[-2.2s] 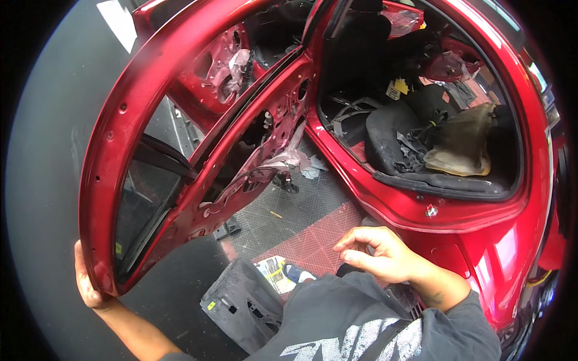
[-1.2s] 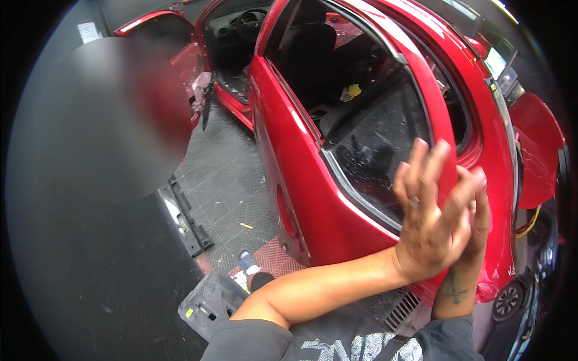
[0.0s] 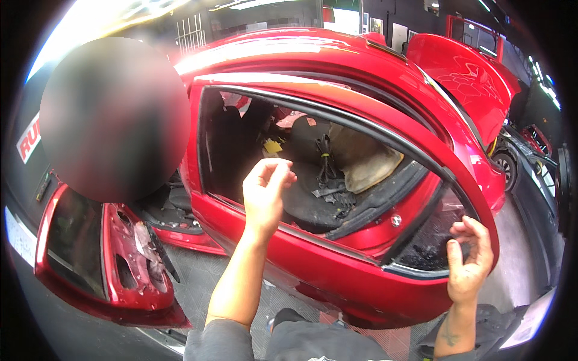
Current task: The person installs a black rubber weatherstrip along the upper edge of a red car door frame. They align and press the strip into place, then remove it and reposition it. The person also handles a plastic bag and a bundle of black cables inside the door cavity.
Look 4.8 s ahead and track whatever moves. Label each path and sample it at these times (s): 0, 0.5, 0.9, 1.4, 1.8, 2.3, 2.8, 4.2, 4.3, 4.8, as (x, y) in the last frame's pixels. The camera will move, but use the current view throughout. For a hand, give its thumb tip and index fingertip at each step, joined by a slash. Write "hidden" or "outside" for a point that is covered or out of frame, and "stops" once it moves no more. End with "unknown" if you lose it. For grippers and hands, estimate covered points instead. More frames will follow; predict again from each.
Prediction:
red rear car door: (312, 251) (263, 218) (260, 219) (257, 219) (251, 213) (251, 217) (243, 213) (272, 231) (277, 232) (286, 233)
black rubber weatherstrip: (339, 115) (296, 104) (300, 111) (303, 110) (306, 110) (285, 102) (278, 99) (343, 116) (343, 117) (348, 119)
left hand: (283, 165)/(289, 164) (263, 101)/(266, 98) (264, 107)/(269, 97) (273, 104)/(281, 112) (258, 116)/(247, 104) (262, 106)/(253, 78) (255, 108)/(252, 74) (317, 118)/(321, 85) (317, 116)/(318, 84) (326, 117)/(325, 84)
right hand: (452, 243)/(465, 218) (357, 147)/(355, 119) (357, 140)/(361, 123) (355, 139)/(355, 120) (356, 135)/(353, 93) (295, 110)/(294, 82) (290, 109)/(297, 82) (371, 136)/(390, 106) (366, 135)/(387, 106) (364, 133)/(388, 107)

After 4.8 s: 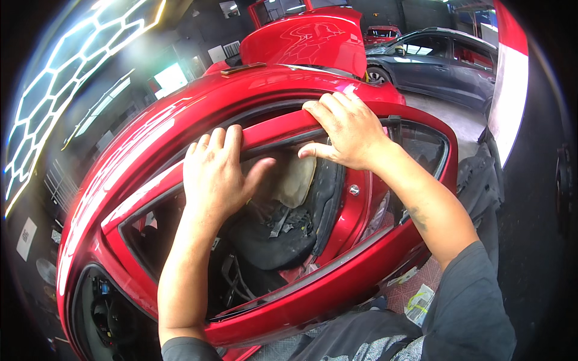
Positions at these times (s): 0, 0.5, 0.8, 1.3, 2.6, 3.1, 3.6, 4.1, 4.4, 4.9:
red rear car door: (323, 282) (329, 276) (330, 275) (336, 269) (350, 258) (350, 258) (350, 258) (347, 256) (349, 255) (351, 260)
black rubber weatherstrip: (278, 144) (285, 141) (289, 140) (311, 136) (355, 140) (355, 131) (357, 123) (344, 125) (341, 124) (361, 124)
left hand: (262, 159)/(238, 127) (284, 149)/(264, 119) (280, 150)/(258, 121) (310, 146)/(299, 105) (356, 152)/(352, 146) (356, 139)/(352, 132) (355, 127)/(357, 98) (336, 130)/(330, 110) (334, 131)/(328, 110) (367, 131)/(364, 105)
right hand: (305, 145)/(309, 106) (305, 136)/(312, 109) (330, 142)/(330, 101) (374, 135)/(381, 118) (384, 154)/(391, 132) (383, 150)/(389, 131) (381, 139)/(399, 109) (373, 130)/(375, 109) (370, 129)/(366, 104) (379, 146)/(403, 114)

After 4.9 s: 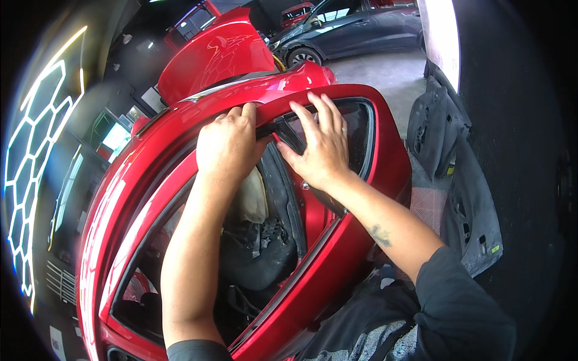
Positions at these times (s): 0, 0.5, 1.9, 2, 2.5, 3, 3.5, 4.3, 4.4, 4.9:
red rear car door: (305, 275) (299, 278) (325, 250) (327, 249) (326, 251) (321, 256) (315, 261) (317, 256) (318, 255) (324, 254)
black rubber weatherstrip: (253, 137) (255, 134) (221, 163) (219, 165) (218, 162) (219, 162) (216, 164) (223, 158) stops
left hand: (265, 140)/(247, 116) (265, 135)/(247, 117) (297, 166)/(289, 166) (294, 164)/(287, 165) (290, 157)/(283, 159) (289, 143)/(285, 146) (278, 140)/(273, 134) (290, 148)/(290, 141) (304, 170)/(305, 164) (313, 184)/(306, 182)
right hand: (285, 148)/(294, 102) (279, 134)/(267, 102) (300, 127)/(293, 92) (302, 128)/(292, 91) (301, 132)/(293, 94) (302, 129)/(297, 92) (308, 123)/(302, 91) (304, 126)/(299, 95) (303, 125)/(299, 94) (298, 127)/(295, 94)

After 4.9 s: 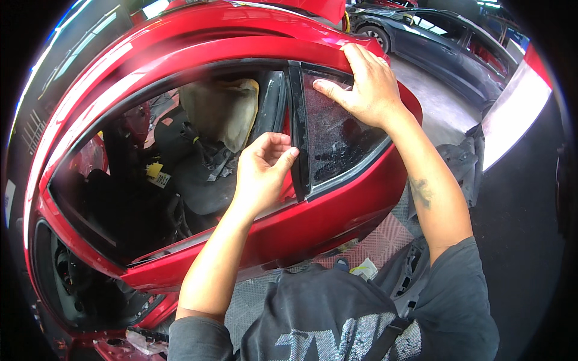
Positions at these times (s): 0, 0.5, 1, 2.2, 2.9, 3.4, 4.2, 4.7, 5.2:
red rear car door: (262, 227) (272, 232) (280, 227) (268, 226) (239, 233) (253, 227) (250, 229) (247, 231) (265, 229)
black rubber weatherstrip: (221, 66) (228, 65) (234, 63) (219, 68) (203, 73) (193, 76) (143, 101) (180, 81) (196, 66)
left hand: (296, 151)/(290, 144) (291, 169)/(284, 166) (291, 173)/(287, 174) (295, 140)/(290, 138) (297, 167)/(292, 164) (304, 175)/(297, 154) (320, 211)/(300, 175) (311, 221)/(297, 186) (346, 169)/(287, 122)

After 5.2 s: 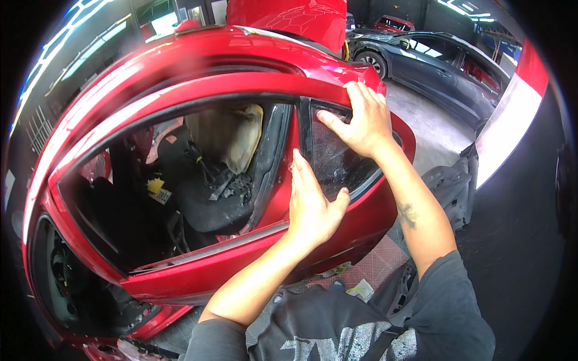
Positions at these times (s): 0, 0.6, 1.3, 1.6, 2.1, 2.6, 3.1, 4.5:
red rear car door: (271, 242) (266, 251) (263, 249) (250, 256) (224, 260) (217, 257) (182, 270) (244, 251)
black rubber weatherstrip: (230, 99) (230, 99) (235, 95) (198, 103) (166, 110) (164, 111) (104, 140) (205, 101)
left hand: (343, 191)/(293, 149) (219, 120)/(206, 73) (226, 106)/(212, 73) (152, 128)/(137, 95) (176, 121)/(153, 87) (152, 129)/(137, 88) (94, 158)/(76, 140) (138, 173)/(131, 161)
right hand: (322, 113)/(347, 88) (320, 113)/(343, 76) (272, 106)/(283, 76) (247, 107)/(247, 68) (209, 111)/(215, 75) (218, 109)/(221, 74) (156, 123)/(152, 93) (287, 112)/(297, 79)

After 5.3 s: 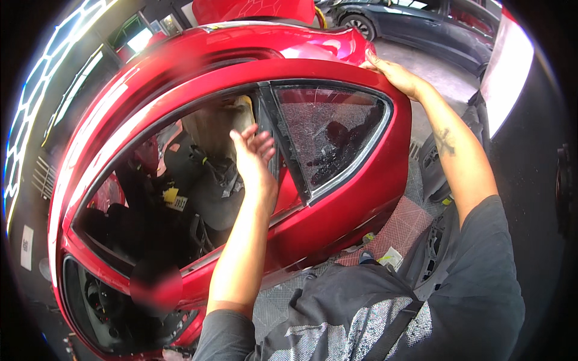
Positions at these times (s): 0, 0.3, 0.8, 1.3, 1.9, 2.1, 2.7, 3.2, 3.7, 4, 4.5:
red rear car door: (275, 230) (342, 181) (328, 195) (319, 207) (310, 307) (302, 325) outside (297, 357) (242, 337) stops
left hand: (236, 128)/(262, 122) (233, 150)/(257, 139) (243, 155)/(263, 145) (267, 201)/(241, 204) (490, 234)/(507, 263) (490, 263)/(498, 297) (466, 347)/outside (462, 331)/(461, 341) (274, 255)/(279, 250) (264, 257)/(268, 258) (274, 262)/(269, 264)
right hand: (368, 51)/(357, 73) (359, 56)/(343, 77) (371, 58)/(347, 71) (397, 89)/(360, 100) (472, 213)/(470, 247) (447, 206)/(438, 240) (349, 196)/(340, 206) (311, 204)/(301, 208) (264, 185)/(267, 209) (283, 205)/(281, 207) (277, 213)/(288, 218)

